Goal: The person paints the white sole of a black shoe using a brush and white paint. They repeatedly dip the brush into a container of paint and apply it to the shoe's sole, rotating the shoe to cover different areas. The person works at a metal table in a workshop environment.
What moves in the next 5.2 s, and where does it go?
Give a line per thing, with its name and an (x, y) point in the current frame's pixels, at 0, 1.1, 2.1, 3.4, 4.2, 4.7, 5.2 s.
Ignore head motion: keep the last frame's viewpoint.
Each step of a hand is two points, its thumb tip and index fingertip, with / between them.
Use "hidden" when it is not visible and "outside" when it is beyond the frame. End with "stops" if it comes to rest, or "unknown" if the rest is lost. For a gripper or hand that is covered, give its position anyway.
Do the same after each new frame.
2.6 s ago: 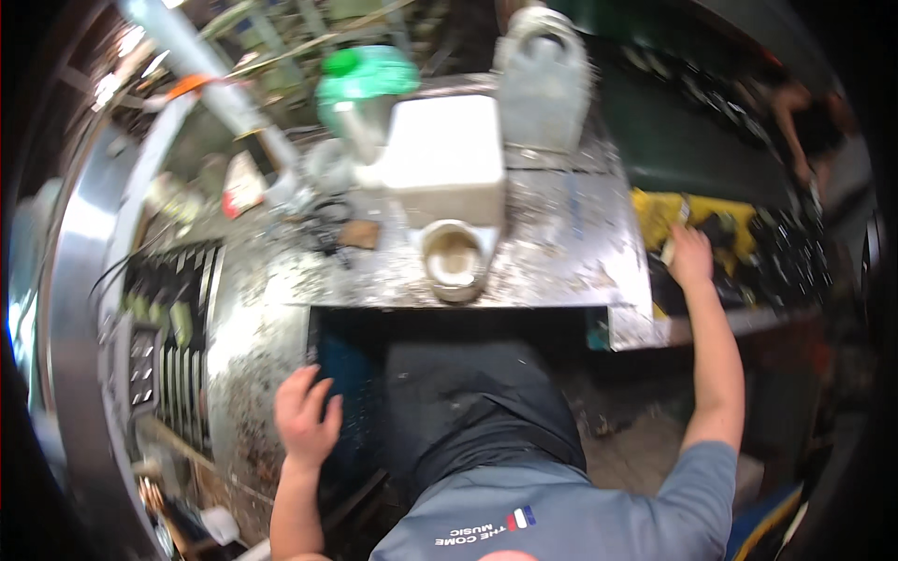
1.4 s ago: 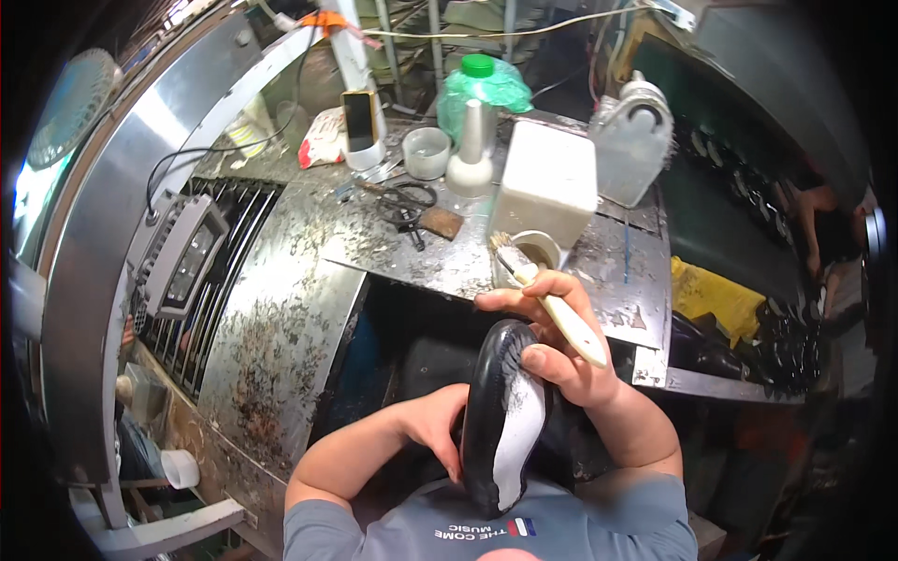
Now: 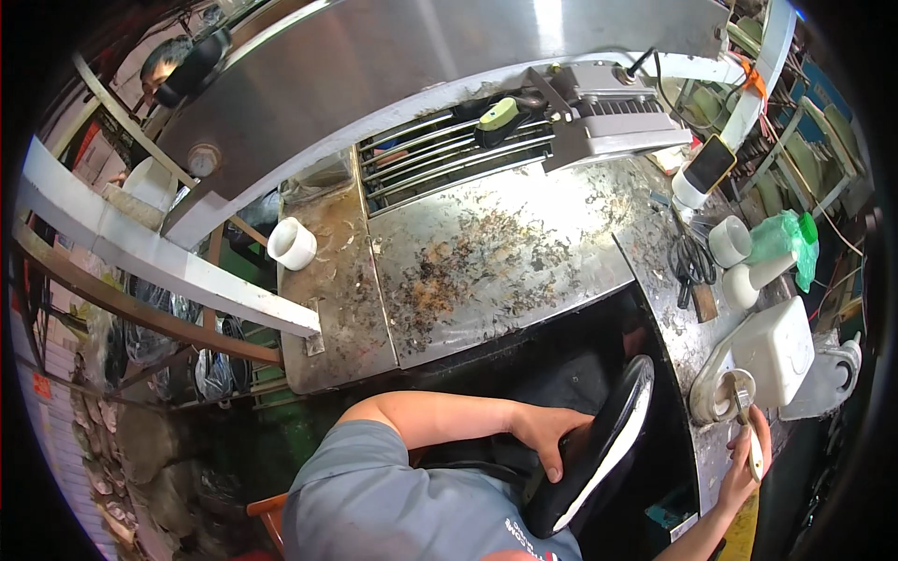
paintbrush with cream handle: (749, 432) (748, 427) (742, 435) (751, 438) (705, 467) (698, 464) (683, 498)
black shoe with white sole: (595, 446) (594, 451) (591, 449) (560, 422) (624, 441) (625, 441) (628, 424)
left hand: (552, 487)/(611, 450) (539, 495)/(606, 452) (540, 491)/(593, 459) (593, 421)/(604, 406) (609, 423)/(635, 432) (600, 434)/(630, 447) (612, 408)/(636, 418)
right hand: (749, 429)/(757, 409) (748, 423)/(755, 402) (736, 436)/(744, 419) (745, 421)/(754, 413) (690, 466)/(708, 449) (684, 453)/(700, 443) (669, 496)/(675, 483)

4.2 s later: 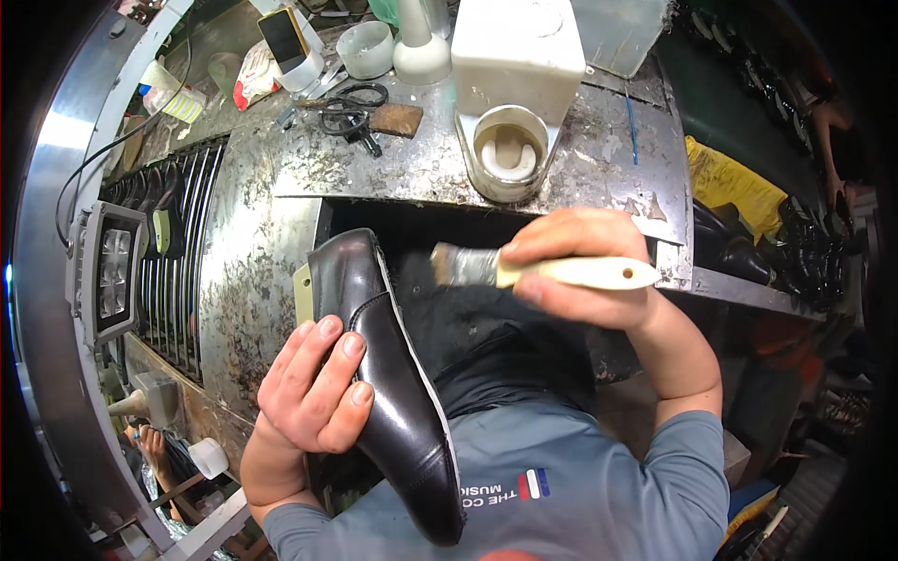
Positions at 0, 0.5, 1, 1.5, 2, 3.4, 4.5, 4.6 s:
paintbrush with cream handle: (540, 271) (503, 299) (529, 359) (556, 418) (563, 422) (509, 366) (568, 156) (565, 160)
black shoe with white sole: (384, 381) (384, 382) (372, 363) (372, 349) (378, 348) (389, 351) (378, 357) (376, 356)
left hand: (361, 379)/(363, 379) (362, 398)/(370, 400) (348, 365)/(352, 365) (325, 323)/(320, 305) (359, 321)/(317, 279) (375, 411)/(409, 334) (323, 374)/(375, 325) (321, 374)/(374, 324)
right hand: (521, 292)/(512, 257) (465, 314)/(464, 288) (498, 380)/(487, 362) (528, 439)/(509, 416) (534, 444)/(517, 417) (479, 374)/(457, 361) (547, 155)/(546, 142) (547, 163)/(544, 145)

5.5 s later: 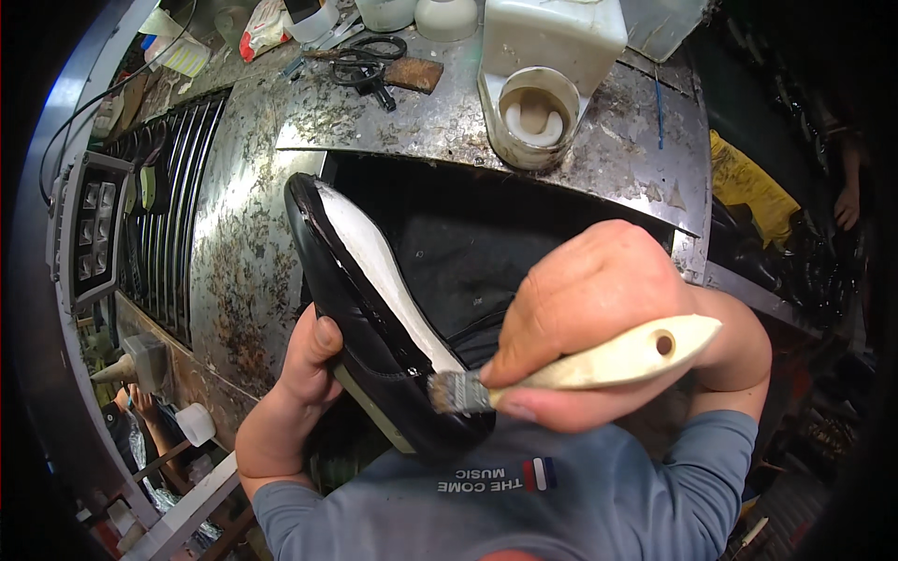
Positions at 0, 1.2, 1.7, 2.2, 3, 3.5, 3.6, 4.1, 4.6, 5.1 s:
paintbrush with cream handle: (575, 369) (517, 319) (490, 297) (543, 233) (614, 185) (620, 188) (610, 181) (599, 200) (764, 253) (769, 237)
black shoe with white sole: (382, 320) (391, 387) (399, 388) (395, 328) (171, 234) hidden hidden hidden hidden hidden
left hand: (320, 327)/(382, 282) (439, 294)/(515, 314) (480, 323)/(530, 358) (314, 323)/(407, 270) (165, 214)/(158, 209) (199, 187)/(191, 183) (197, 189)/(189, 183) (199, 232)/(188, 209) (378, 292)/(379, 264) (440, 313)/(444, 296)
right hand: (514, 392)/(506, 375) (473, 382)/(450, 380) (462, 356)/(447, 353) (566, 264)/(518, 227) (624, 195)/(604, 169) (624, 194)/(615, 174) (610, 191)/(600, 171) (577, 206)/(559, 173) (739, 249)/(765, 242) (749, 244)/(769, 235)

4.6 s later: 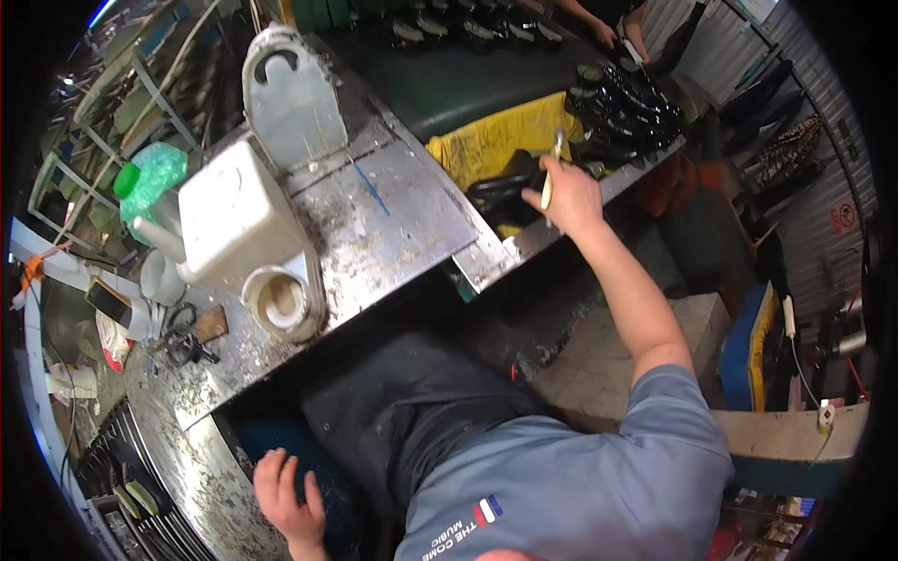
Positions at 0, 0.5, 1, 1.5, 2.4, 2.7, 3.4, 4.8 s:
paintbrush with cream handle: (551, 173) (553, 150) (683, 98) (232, 381) (315, 268) (321, 261) (319, 254) (304, 278)
black shoe with white sole: (516, 194) (519, 191) (571, 157) (365, 472) (374, 450) (379, 449) (379, 466) (351, 483)
left hand: (308, 478)/(292, 462) (356, 461)/(346, 450) (367, 441)/(351, 426) (394, 539)/(404, 430) (398, 507)/(377, 418) (407, 506)/(381, 420) (392, 510)/(392, 438) (374, 546)/(362, 456)
right hand: (529, 195)/(544, 165) (544, 174)/(552, 149) (652, 114)/(666, 69) (297, 455)/(211, 351) (314, 301)/(296, 269) (322, 295)/(304, 264) (322, 289)/(299, 255) (302, 295)/(294, 283)

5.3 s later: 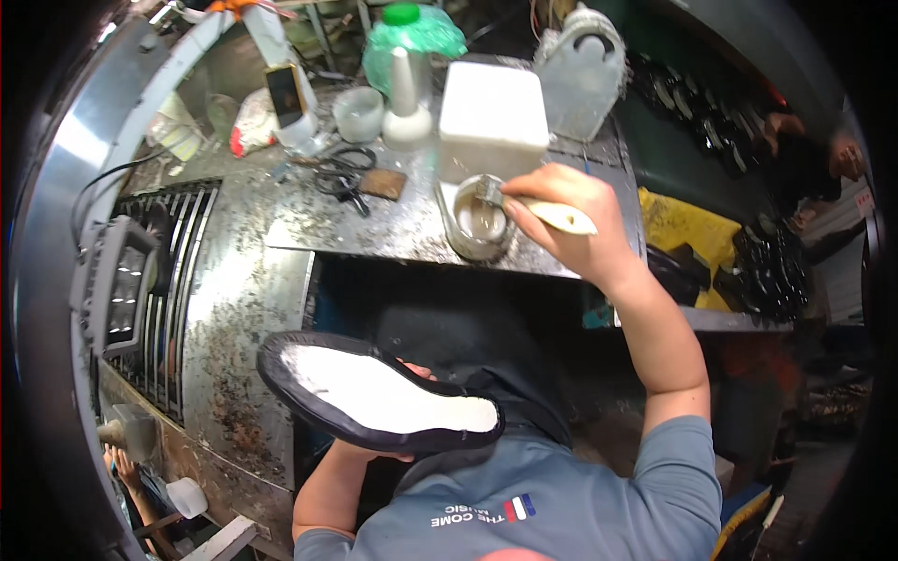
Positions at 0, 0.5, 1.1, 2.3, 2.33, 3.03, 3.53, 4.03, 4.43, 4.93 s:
paintbrush with cream handle: (536, 208) (526, 223) (521, 235) (495, 316) (495, 316) (492, 345) (533, 398) (547, 405) (553, 388) (530, 342)
black shoe with white sole: (379, 396) (391, 414) (367, 384) (378, 391) (377, 391) (370, 387) (363, 374) (357, 371) (363, 373) (382, 369)
left hand: (415, 464)/(403, 363) (372, 382)/(353, 354) (345, 384)/(352, 380) (362, 417)/(388, 418) (361, 417)/(387, 417) (352, 405)/(375, 407) (330, 356)/(336, 350) (330, 345)/(313, 307) (374, 380)/(330, 315) (419, 464)/(384, 369)
right hand: (508, 209)/(512, 197) (515, 221)/(514, 206) (503, 233)/(502, 216) (468, 331)/(463, 308) (468, 331)/(463, 308) (465, 364)/(459, 347) (502, 417)/(499, 398) (530, 425)/(513, 402) (539, 411)/(519, 377) (506, 362)/(486, 329)

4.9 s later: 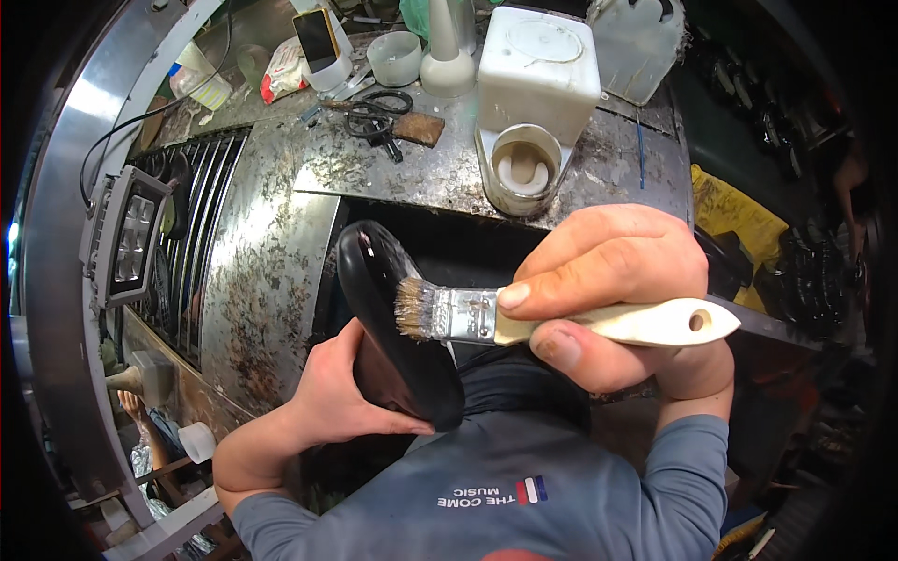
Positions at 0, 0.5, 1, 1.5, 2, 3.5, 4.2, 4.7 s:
paintbrush with cream handle: (561, 320) (542, 332) (541, 374) (579, 173) (577, 179) (555, 397) (493, 328) (492, 312)
black shoe with white sole: (400, 325) (410, 340) (406, 344) (405, 345) (399, 346) (418, 365) (399, 407) (412, 399)
left hand: (426, 432)/(402, 326) (410, 404)/(425, 327) (369, 357)/(417, 325) (359, 357)/(401, 318) (346, 345)/(396, 315) (364, 309)/(438, 299) (453, 325)/(515, 338) (480, 371)/(511, 385)
right hand: (530, 340)/(510, 296) (507, 338)/(498, 318) (506, 383)/(504, 371) (560, 173)/(560, 160) (556, 181)/(560, 166) (505, 413)/(488, 400) (456, 381)/(446, 378) (475, 361)/(454, 353)

